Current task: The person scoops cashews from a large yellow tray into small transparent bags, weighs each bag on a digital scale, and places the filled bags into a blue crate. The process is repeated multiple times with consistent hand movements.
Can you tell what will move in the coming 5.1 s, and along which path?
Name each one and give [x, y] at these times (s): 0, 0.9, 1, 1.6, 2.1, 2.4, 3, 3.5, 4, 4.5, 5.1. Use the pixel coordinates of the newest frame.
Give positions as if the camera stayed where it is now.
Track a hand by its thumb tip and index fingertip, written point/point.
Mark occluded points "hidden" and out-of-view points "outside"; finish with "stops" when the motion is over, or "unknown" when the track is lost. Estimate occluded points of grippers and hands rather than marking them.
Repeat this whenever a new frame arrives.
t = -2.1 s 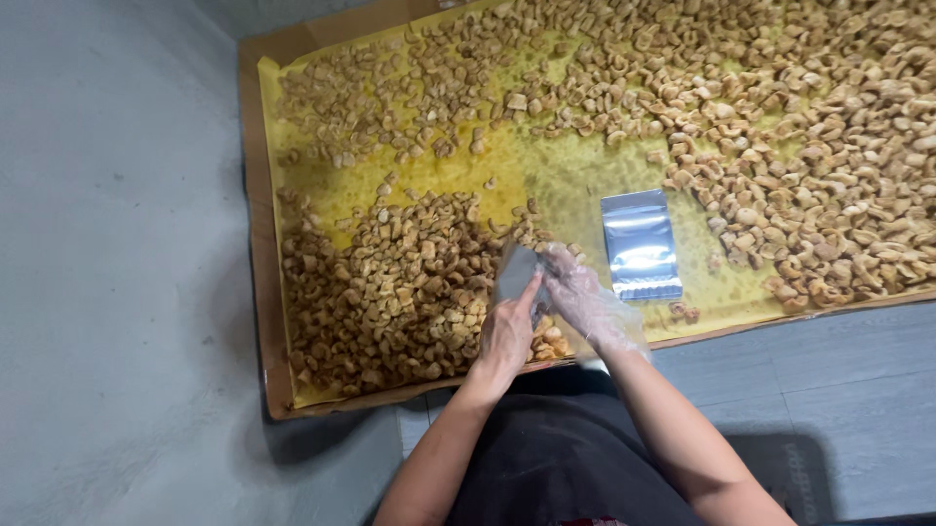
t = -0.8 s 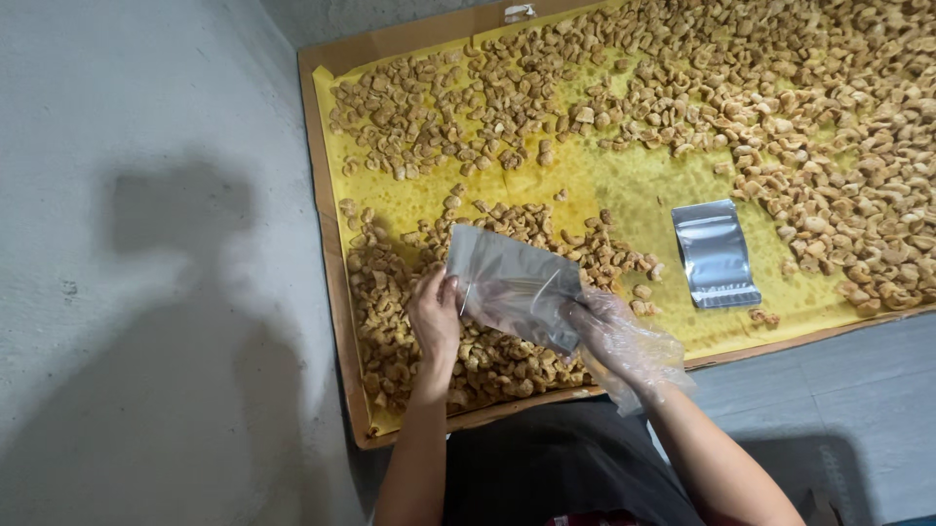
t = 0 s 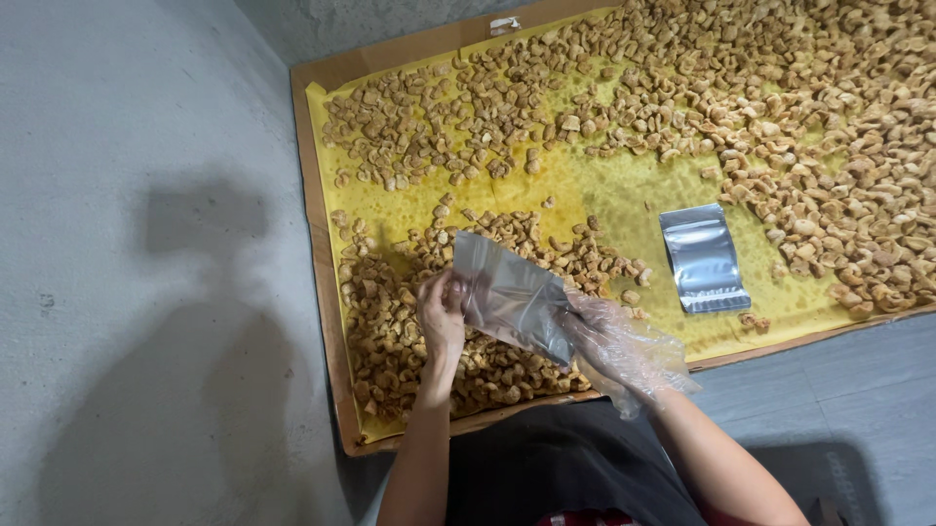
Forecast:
clear-front silver zip pouch: [512, 297] [533, 300] [540, 295] [540, 281] [500, 267] [503, 272] [494, 289] [575, 303] [593, 304] [521, 278] [503, 285]
handful of cashews: hidden hidden hidden hidden hidden hidden [595, 318] [627, 275] [610, 285] hidden hidden
left hand: [456, 286]/[450, 271] [448, 285]/[456, 296] [447, 282]/[455, 295] [523, 297]/[535, 294] [476, 289]/[485, 241] [476, 291]/[480, 249] [473, 309]/[476, 266] [587, 319]/[566, 280] [603, 331]/[570, 277] [517, 300]/[506, 259] [491, 300]/[477, 267]
right hand: [560, 316]/[553, 311] [600, 305]/[596, 314] [610, 295]/[602, 306] [536, 284]/[530, 265] [673, 314]/[682, 338] [627, 300]/[606, 326] [619, 283]/[581, 291] [677, 249]/[635, 237] [652, 256]/[649, 239] [586, 311]/[592, 303] [605, 316]/[605, 300]

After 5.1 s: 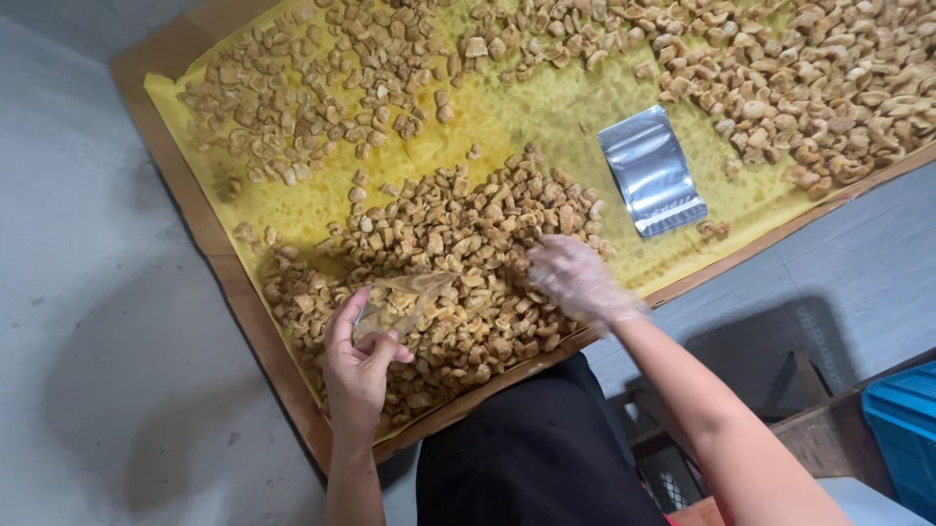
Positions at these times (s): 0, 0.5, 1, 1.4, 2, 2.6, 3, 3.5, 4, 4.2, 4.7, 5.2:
clear-front silver zip pouch: [401, 305] [405, 308] [445, 325] [544, 292] [542, 269] [541, 267] [530, 279] [498, 290] [486, 295] [484, 294] [539, 281] [526, 303]
handful of cashews: hidden hidden [536, 256] [578, 258] [581, 258] hidden hidden hidden hidden hidden hidden hidden
left hand: [389, 331]/[365, 290] [395, 338]/[369, 299] [448, 355]/[422, 299] [556, 309]/[511, 254] [562, 304]/[510, 245] [536, 289]/[528, 247] [522, 290]/[514, 243] [495, 309]/[485, 249] [477, 329]/[471, 282] [475, 352]/[480, 296] [526, 312]/[526, 259] [516, 321]/[519, 277]
right hand: [537, 275]/[536, 253] [548, 223]/[542, 247] [570, 219]/[527, 228] [659, 221]/[588, 212] [637, 237]/[624, 199] [591, 227]/[581, 205] [650, 192]/[637, 178] [568, 160]/[573, 155] [512, 203]/[523, 192] [525, 241]/[524, 215] [577, 285]/[564, 254] [683, 172]/[680, 151]

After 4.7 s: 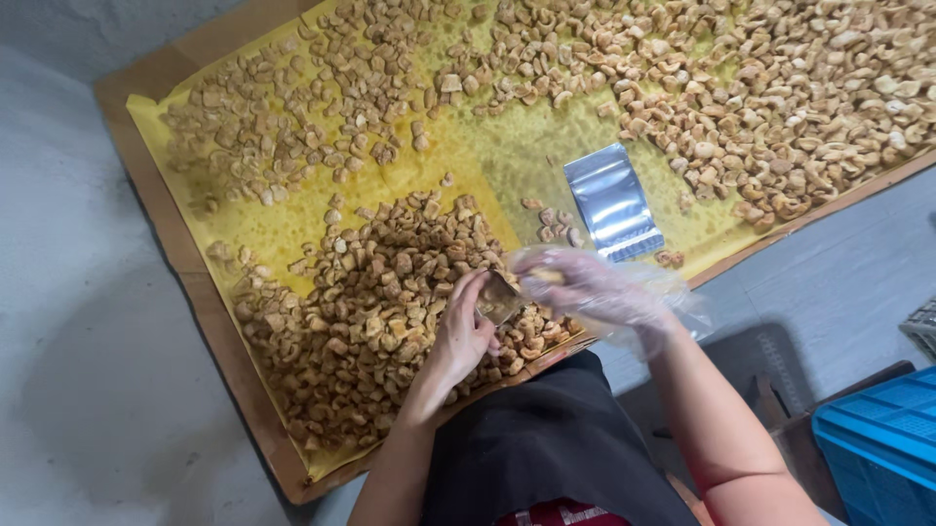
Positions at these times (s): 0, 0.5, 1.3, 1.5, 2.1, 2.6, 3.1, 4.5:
clear-front silver zip pouch: [499, 298] [485, 318] [472, 310] [493, 290] [509, 304] [498, 300] [459, 300] [585, 360]
left hand: [488, 327]/[486, 279] [476, 334]/[479, 294] [467, 362]/[476, 302] [487, 319]/[488, 268] [500, 331]/[502, 288] [479, 329]/[482, 288] [446, 331]/[446, 284] [558, 363]/[594, 334]
right hand: [526, 297]/[516, 270] [619, 198]/[617, 180] [513, 240]/[519, 223] [551, 245]/[556, 225] [551, 284]/[577, 252] [603, 239]/[616, 213] [545, 214]/[542, 199] [707, 347]/[712, 339]

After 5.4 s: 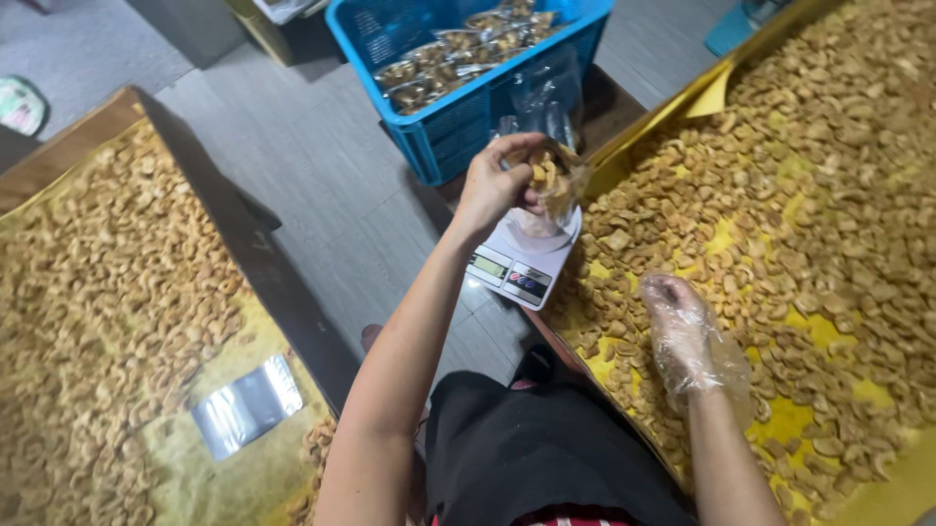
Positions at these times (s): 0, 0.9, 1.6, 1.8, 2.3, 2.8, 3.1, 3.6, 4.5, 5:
clear-front silver zip pouch: [547, 190] [561, 179] [561, 179] [561, 179] [539, 200] [565, 157] [553, 182] [545, 304] [550, 315] [544, 321]
left hand: [530, 172]/[542, 139] [594, 150]/[572, 125] [379, 261]/[353, 270] [328, 408]/[310, 419] [510, 248]/[513, 188] [544, 98]/[538, 100] [528, 128]/[512, 139] [546, 184]/[547, 214] [553, 264]/[566, 248] [549, 264]/[568, 258]
right hand: [645, 294]/[646, 282] [642, 297]/[645, 285] [640, 270]/[641, 258] [635, 265]/[637, 254] [577, 298]/[575, 290] [587, 239]/[570, 227] [604, 229]/[582, 225] [599, 264]/[564, 223] [590, 249]/[567, 242] [589, 275]/[566, 247]

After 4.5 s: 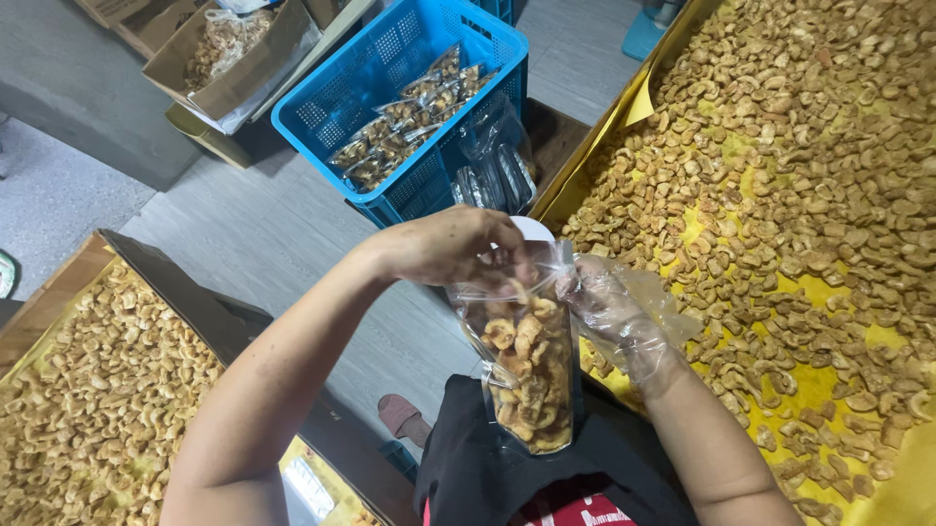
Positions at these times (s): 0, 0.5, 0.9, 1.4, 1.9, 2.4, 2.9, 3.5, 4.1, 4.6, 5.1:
clear-front silver zip pouch: [524, 351] [518, 358] [520, 355] [513, 349] [512, 352] [522, 364] [402, 300] [326, 180] [341, 197] hidden hidden
stack of silver zip pouches: [304, 492] [304, 492] [304, 492] [304, 492] [304, 492] [304, 492] [304, 492] [304, 492] [304, 492] [304, 492] outside
left hand: [516, 301]/[526, 283] [514, 302]/[532, 292] [519, 302]/[500, 298] [501, 280]/[492, 246] [517, 276]/[514, 266] [471, 295]/[454, 295] [361, 265]/[385, 246] [322, 171]/[324, 159] [338, 182]/[340, 184] [356, 349]/[356, 351] outside
right hand: [552, 278]/[534, 275] [553, 304]/[530, 281] [534, 298]/[523, 271] [529, 266]/[518, 259] [528, 266]/[521, 269] [539, 281]/[535, 279] [475, 260]/[464, 247] [479, 281]/[481, 269] [461, 272]/[449, 249] [377, 360]/[368, 356] [420, 475]/[405, 469]

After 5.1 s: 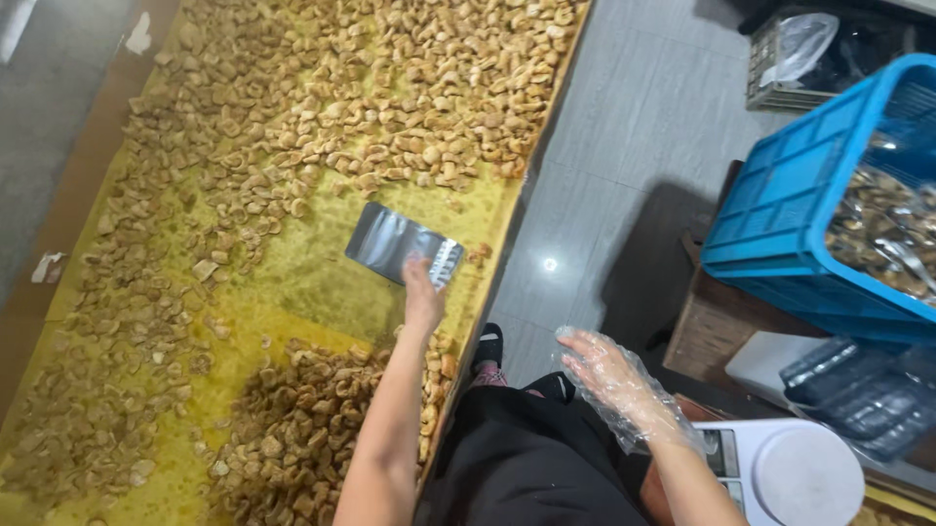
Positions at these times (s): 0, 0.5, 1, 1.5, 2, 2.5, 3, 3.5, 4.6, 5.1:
stack of silver zip pouches: [404, 247] [394, 245] [394, 239] [404, 217] stops
clear-front silver zip pouch: [404, 247] [396, 246] [378, 259] [460, 326] [469, 377] [368, 442] [324, 505] outside outside [312, 519]
left hand: [438, 286]/[424, 261] [427, 272]/[425, 276] [375, 264]/[377, 263] [458, 357]/[462, 356] [499, 387]/[494, 394] [407, 464]/[399, 445] [327, 525]/[277, 510] outside outside [290, 522]/[274, 515]
right hand: [567, 363]/[563, 340] [535, 352]/[533, 333] [528, 363]/[524, 341] [476, 364]/[467, 352] [499, 385]/[501, 404] [413, 455]/[411, 445] [326, 512]/[348, 503] outside outside/[332, 519] outside/[339, 512]

